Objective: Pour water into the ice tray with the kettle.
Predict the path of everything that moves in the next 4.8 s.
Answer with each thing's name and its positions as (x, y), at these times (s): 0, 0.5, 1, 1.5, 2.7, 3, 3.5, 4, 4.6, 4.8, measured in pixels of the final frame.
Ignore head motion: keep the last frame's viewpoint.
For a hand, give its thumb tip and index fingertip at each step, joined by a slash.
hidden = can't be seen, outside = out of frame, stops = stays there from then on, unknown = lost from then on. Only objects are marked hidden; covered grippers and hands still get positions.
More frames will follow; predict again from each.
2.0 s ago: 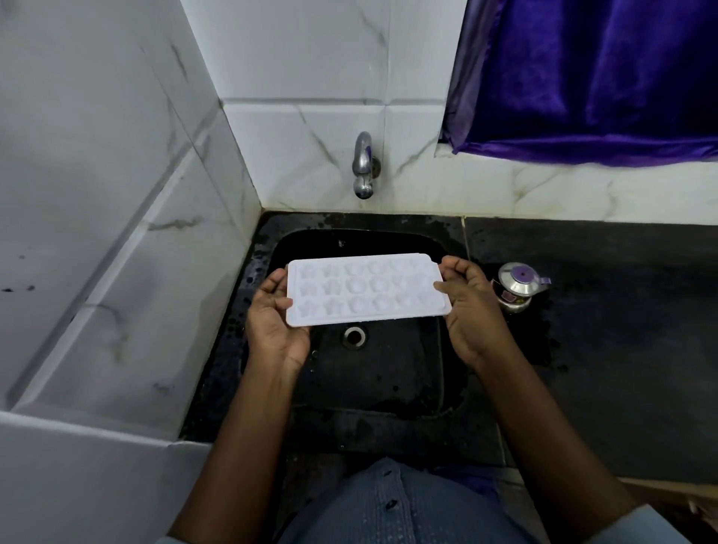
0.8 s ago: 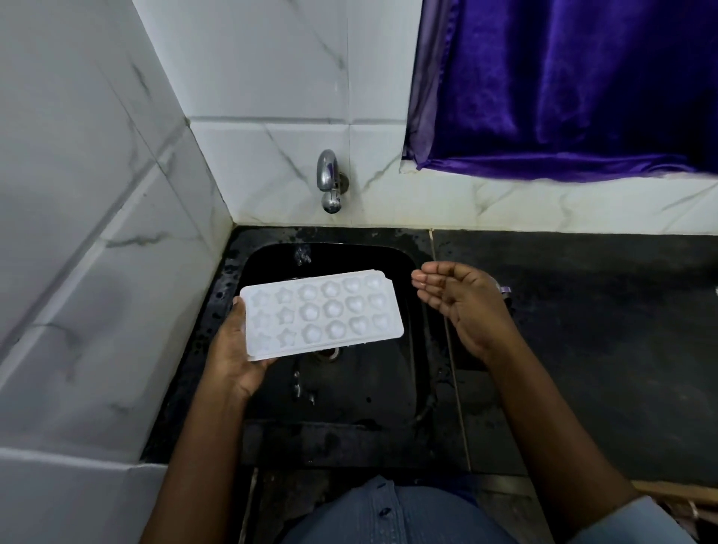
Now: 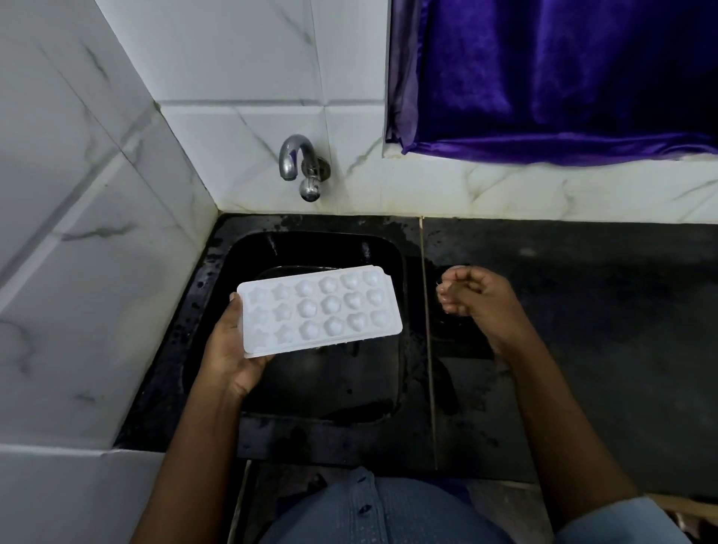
white plastic ice tray: (320, 311) (360, 315) (372, 317) (380, 332) (401, 317) (401, 323) (398, 327) (396, 330) (396, 337) (396, 339)
small steel kettle with purple handle: (462, 290) (462, 290) (462, 290) (461, 290) (536, 259) (536, 259) (531, 260) (521, 256) (497, 257) (493, 258)
left hand: (238, 289)/(276, 291) (287, 289)/(320, 292) (297, 294)/(331, 294) (305, 308)/(337, 310) (313, 285)/(354, 287) (311, 290)/(353, 294) (305, 296)/(350, 299) (303, 297)/(348, 301) (301, 303)/(345, 306) (302, 306)/(345, 309)
right hand: (443, 287)/(443, 284) (510, 254)/(489, 272) (492, 264)/(486, 287) (478, 274)/(483, 293) (537, 213)/(583, 242) (528, 216)/(577, 240) (523, 216)/(566, 239) (512, 211)/(553, 237) (487, 211)/(532, 238) (482, 213)/(525, 237)

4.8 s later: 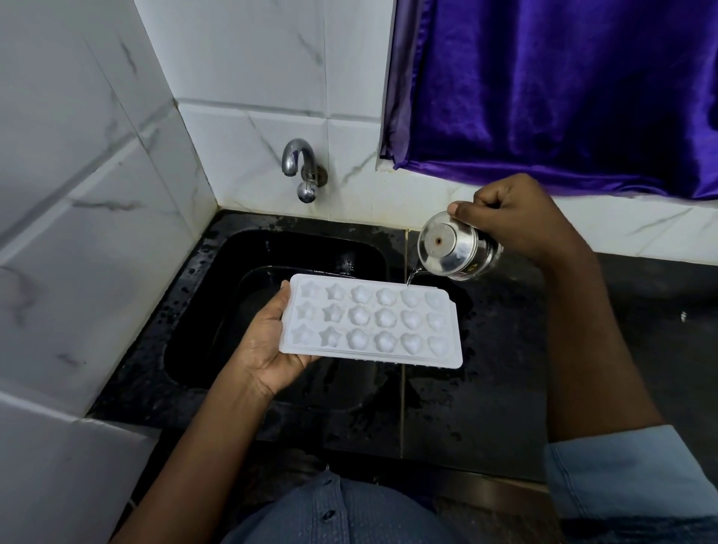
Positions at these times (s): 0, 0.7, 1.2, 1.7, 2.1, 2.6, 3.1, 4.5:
small steel kettle with purple handle: (458, 246) (436, 246) (428, 242) (413, 239) (403, 236) (402, 237) (386, 240) (347, 253)
right hand: (450, 207)/(486, 231) (427, 208)/(468, 231) (419, 203)/(458, 226) (401, 200)/(445, 218) (390, 197)/(434, 215) (387, 199)/(428, 217) (370, 203)/(414, 219) (328, 219)/(370, 229)

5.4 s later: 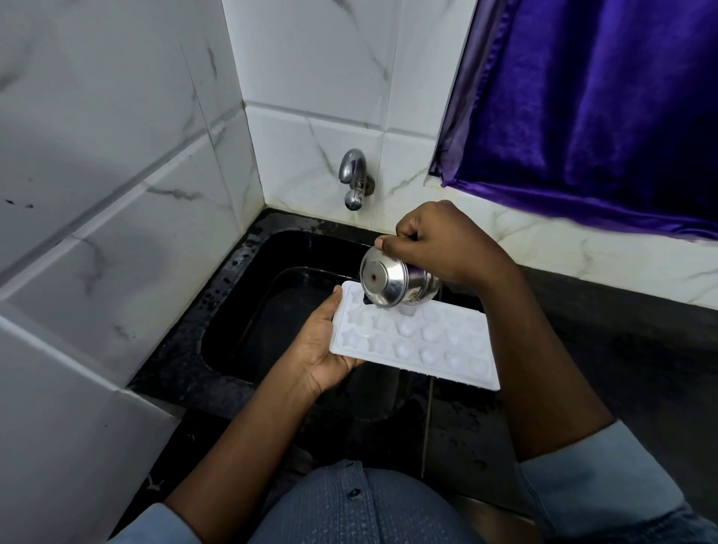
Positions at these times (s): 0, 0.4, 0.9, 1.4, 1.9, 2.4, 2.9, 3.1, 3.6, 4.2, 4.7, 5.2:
white plastic ice tray: (415, 334) (415, 334) (409, 329) (403, 326) (399, 321) (395, 319) (391, 317) (391, 317) (391, 316) (390, 315) (389, 312) (388, 309)
small steel kettle with purple handle: (398, 277) (400, 278) (416, 280) (425, 281) (434, 280) (442, 281) (451, 281) (453, 281) (460, 282) (482, 278) (489, 272) (501, 275)
left hand: (347, 284)/(380, 299) (345, 285)/(381, 298) (335, 285)/(374, 300) (331, 284)/(370, 298) (328, 283)/(363, 294) (324, 282)/(360, 292) (321, 278)/(357, 289) (321, 278)/(357, 289) (321, 278)/(355, 288) stops
right hand: (380, 241)/(422, 257) (382, 240)/(423, 257) (399, 243)/(441, 260) (409, 244)/(452, 262) (420, 242)/(465, 260) (427, 246)/(472, 264) (438, 244)/(482, 263) (440, 244)/(486, 262) (448, 245)/(491, 264) (471, 241)/(506, 267) (478, 234)/(514, 263) (491, 238)/(521, 265)

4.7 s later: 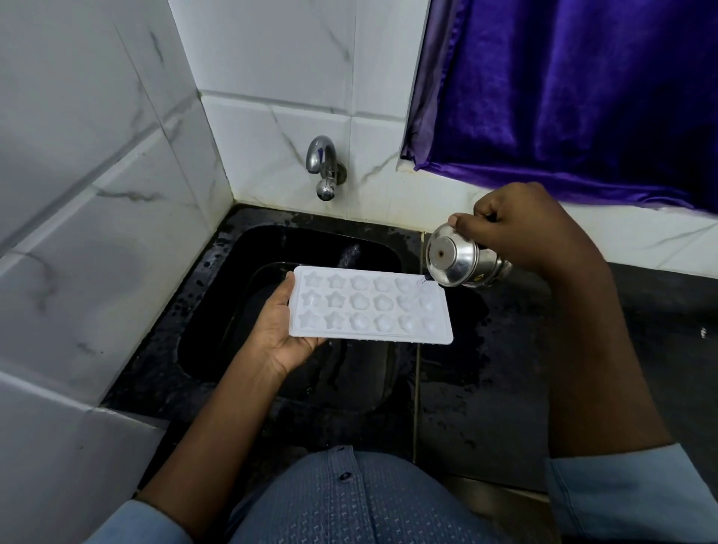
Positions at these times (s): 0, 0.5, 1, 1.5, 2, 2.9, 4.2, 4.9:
small steel kettle with purple handle: (464, 257) (477, 259) (480, 261) (479, 273) (481, 287) (455, 290) (438, 293) (419, 293)
left hand: (298, 272)/(335, 279) (296, 270)/(332, 278) (293, 269)/(329, 277) (291, 270)/(328, 277) (281, 270)/(316, 275) (288, 270)/(324, 276) stops
right hand: (452, 219)/(489, 246) (465, 222)/(496, 247) (466, 226)/(494, 250) (463, 234)/(489, 260) (455, 243)/(492, 265) (426, 245)/(468, 267) (406, 248)/(455, 265) (389, 249)/(434, 266)

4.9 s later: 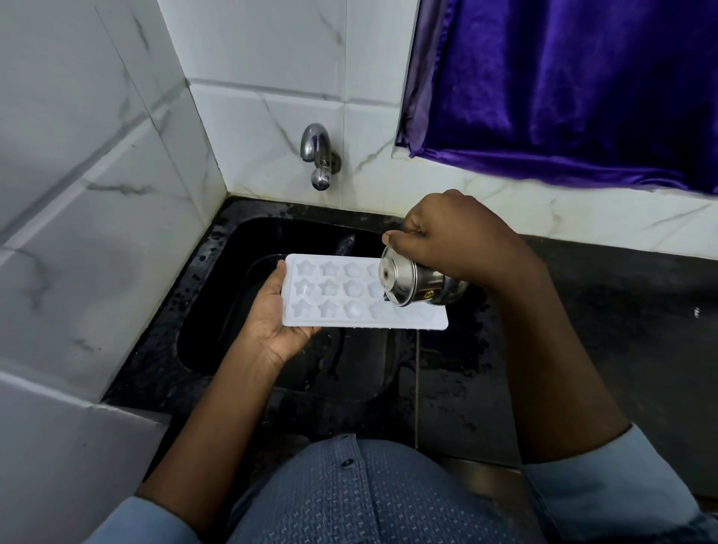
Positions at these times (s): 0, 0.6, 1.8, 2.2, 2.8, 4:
white plastic ice tray: (363, 292) (369, 296) (396, 297) (416, 297) (436, 301) (430, 302)
left hand: (291, 260)/(327, 267) (297, 261)/(331, 269) (322, 259)/(356, 266) (343, 259)/(377, 268) (364, 258)/(398, 264) (362, 260)/(396, 267)
right hand: (388, 235)/(434, 251) (386, 232)/(430, 249) (389, 234)/(423, 245) (403, 238)/(439, 249) (394, 238)/(431, 249) (394, 237)/(432, 246)

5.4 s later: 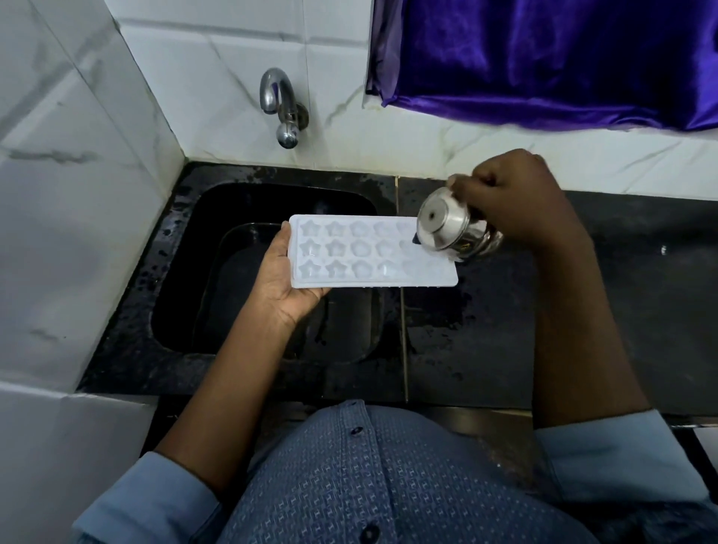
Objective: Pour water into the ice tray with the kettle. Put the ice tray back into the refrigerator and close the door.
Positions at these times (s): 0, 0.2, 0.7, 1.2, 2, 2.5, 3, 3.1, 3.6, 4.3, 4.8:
white plastic ice tray: (372, 251) (366, 255) (371, 263) (385, 277) (404, 281) (401, 304) (345, 345) (329, 367) (261, 543) outside outside
small steel kettle with purple handle: (454, 225) (474, 220) (463, 220) (447, 222) (444, 227) (444, 227) (444, 227) (444, 227) hidden hidden hidden
left hand: (291, 223)/(329, 226) (290, 225)/(324, 229) (300, 231)/(334, 238) (321, 249)/(349, 255) (339, 251)/(369, 257) (324, 285)/(357, 283) (246, 361)/(282, 345) (221, 400)/(257, 376) outside outside unknown
right hand: (452, 180)/(485, 211) (490, 183)/(511, 219) (482, 212)/(478, 216) (463, 217)/(464, 221) (486, 246)/(450, 260) (462, 273)/(447, 270) (395, 287)/(382, 289) (377, 300)/(364, 302) (292, 432)/(278, 429) outside outside

